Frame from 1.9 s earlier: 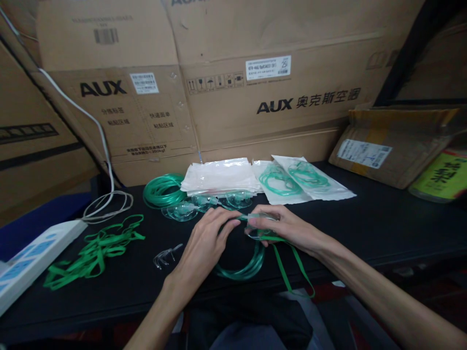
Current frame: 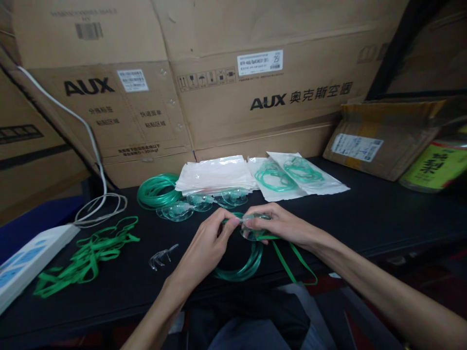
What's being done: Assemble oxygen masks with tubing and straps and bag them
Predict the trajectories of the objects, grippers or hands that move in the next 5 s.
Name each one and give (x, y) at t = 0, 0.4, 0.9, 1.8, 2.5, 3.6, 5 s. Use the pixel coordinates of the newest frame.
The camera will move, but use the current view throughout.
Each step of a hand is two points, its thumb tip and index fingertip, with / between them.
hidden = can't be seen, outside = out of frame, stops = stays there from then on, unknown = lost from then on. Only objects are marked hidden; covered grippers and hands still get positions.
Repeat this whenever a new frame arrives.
clear oxygen mask with green strap: (253, 227) (253, 227) (255, 226) (252, 228) (253, 228) (228, 199) (268, 199)
coil of green tubing: (239, 259) (238, 258) (238, 256) (235, 262) (237, 259) (231, 259) (253, 251)
left hand: (236, 219)/(237, 229) (235, 220)/(237, 222) (231, 217)/(233, 228) (234, 218)/(234, 233) (235, 221)/(238, 231) (206, 210)/(213, 225) (221, 226)/(223, 220)
right hand: (243, 224)/(244, 234) (244, 221)/(244, 232) (245, 221)/(245, 233) (242, 225)/(241, 235) (243, 223)/(244, 235) (255, 216)/(247, 208) (263, 210)/(254, 196)

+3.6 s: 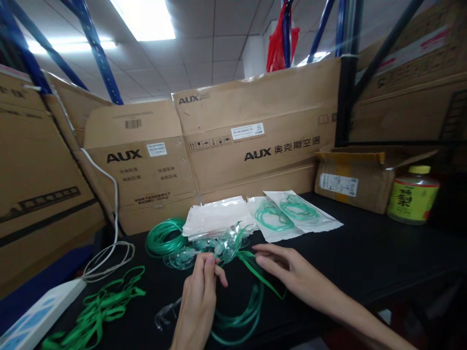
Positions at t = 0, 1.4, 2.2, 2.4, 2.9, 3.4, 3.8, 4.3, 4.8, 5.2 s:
clear oxygen mask with green strap: (231, 243) (264, 243) (255, 249) (254, 250) (231, 241) (214, 242) (198, 243) (236, 249) (245, 256) (247, 255)
coil of green tubing: (236, 309) (258, 299) (265, 293) (264, 292) (256, 273) (254, 262) (223, 239) (248, 252) (258, 261) (260, 260)
left hand: (212, 256)/(218, 271) (226, 272)/(228, 266) (261, 276)/(251, 253) (258, 276)/(253, 253) (238, 253)/(234, 238) unknown
right hand: (254, 260)/(248, 252) (259, 253)/(253, 240) (251, 261)/(249, 245) (255, 263)/(259, 229) (264, 260)/(257, 248) (278, 239)/(270, 240) (298, 239)/(274, 245) (271, 245)/(264, 249) (266, 250)/(269, 260) (270, 245)/(271, 253)

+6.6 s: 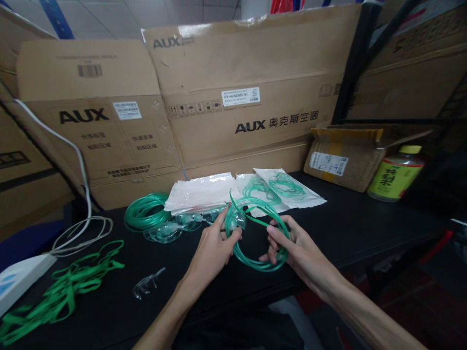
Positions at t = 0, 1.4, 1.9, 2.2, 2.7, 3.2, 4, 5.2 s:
clear oxygen mask with green strap: (235, 220) (255, 231) (257, 232) (256, 233) (255, 233) (255, 233) (276, 215) (274, 262)
coil of green tubing: (257, 235) (274, 242) (275, 241) (273, 241) (273, 243) (274, 240) (311, 229) (318, 284)
white and clear packaging bag: hidden (203, 191) (200, 191) (200, 191) (200, 192) (189, 184) (215, 200) (218, 216)
left hand: (241, 229)/(235, 211) (240, 187)/(234, 181) (238, 190)/(233, 184) unknown
right hand: (267, 227)/(270, 225) (285, 211)/(282, 221) (286, 212)/(287, 226) (285, 212)/(286, 226) (284, 213)/(285, 226) (290, 211)/(282, 221) (333, 191)/(317, 206) (322, 233)/(318, 249)

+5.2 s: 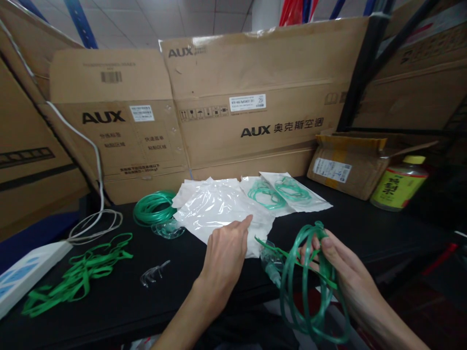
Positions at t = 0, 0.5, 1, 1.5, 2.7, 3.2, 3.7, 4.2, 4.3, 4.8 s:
clear oxygen mask with green strap: (272, 261) (266, 252) (263, 243) (263, 242) (259, 244) (266, 246) (273, 246) (272, 247) (271, 248) (267, 245)
coil of green tubing: (312, 282) (298, 266) (282, 257) (288, 252) (283, 265) (288, 263) (288, 267) (288, 268) (286, 268) (280, 268)
white and clear packaging bag: (223, 214) (223, 215) (223, 215) (219, 213) (216, 208) (209, 226) (226, 207) (231, 206) (231, 210) (235, 209)
left hand: (243, 230)/(251, 218) (253, 233)/(260, 226) (250, 235)/(262, 227) (247, 227)/(253, 225) (249, 221)/(250, 224) (263, 233)/(264, 231) (265, 232)/(269, 232) (272, 240)/(274, 243) (268, 240)/(271, 242) (266, 241)/(270, 240)
right hand: (319, 235)/(315, 250) (310, 225)/(305, 239) (296, 225)/(293, 237) (297, 221)/(299, 236) (291, 232)/(293, 245) (295, 229)/(297, 239) (287, 230)/(287, 245) (280, 229)/(279, 245) (281, 229)/(283, 251) (295, 269)/(283, 264)

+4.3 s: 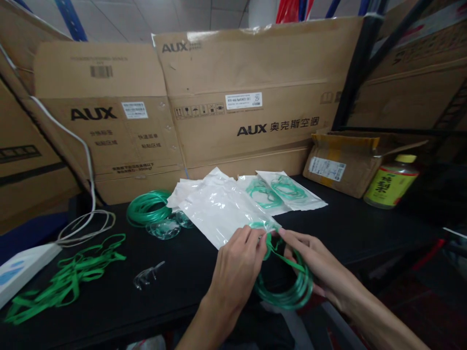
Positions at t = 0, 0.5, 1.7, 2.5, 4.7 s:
clear oxygen mask with green strap: (267, 247) (262, 244) (266, 264) (258, 255) (247, 250)
coil of green tubing: (282, 266) (275, 267) (285, 282) (274, 274) (247, 254)
white and clear packaging bag: (226, 209) (231, 208) (252, 226) (248, 224) (240, 241)
left hand: (264, 239)/(266, 241) (262, 240)/(265, 239) (265, 272)/(264, 260) (237, 262)/(235, 293) (260, 304)/(258, 299)
right hand: (276, 228)/(278, 249) (290, 268)/(279, 263) (307, 273)/(302, 282) (297, 287)/(287, 287) (267, 278)/(257, 271)

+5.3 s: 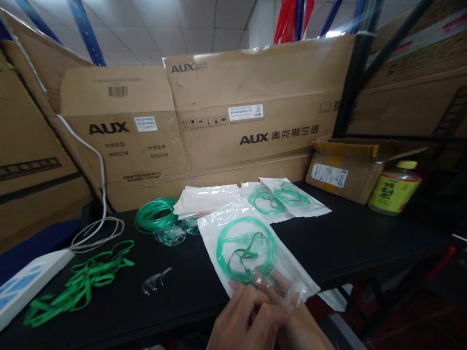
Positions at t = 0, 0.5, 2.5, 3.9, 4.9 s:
clear oxygen mask with green strap: (248, 249) (263, 222) (287, 193) stops
coil of green tubing: (247, 251) (261, 218) (286, 193) stops
white and clear packaging bag: (252, 253) (272, 231) (304, 196) (299, 196) (299, 196)
clear strapless oxygen mask: (216, 224) (216, 224) (216, 224) (214, 223) (201, 225)
left hand: (268, 309)/(281, 322) (284, 295)/(294, 292) (262, 232)/(252, 217) (180, 235)/(184, 222) (179, 240)/(178, 217)
right hand: (260, 279)/(247, 266) (277, 246)/(260, 235) (290, 193)/(291, 187) (219, 229)/(215, 217) (200, 229)/(196, 214)

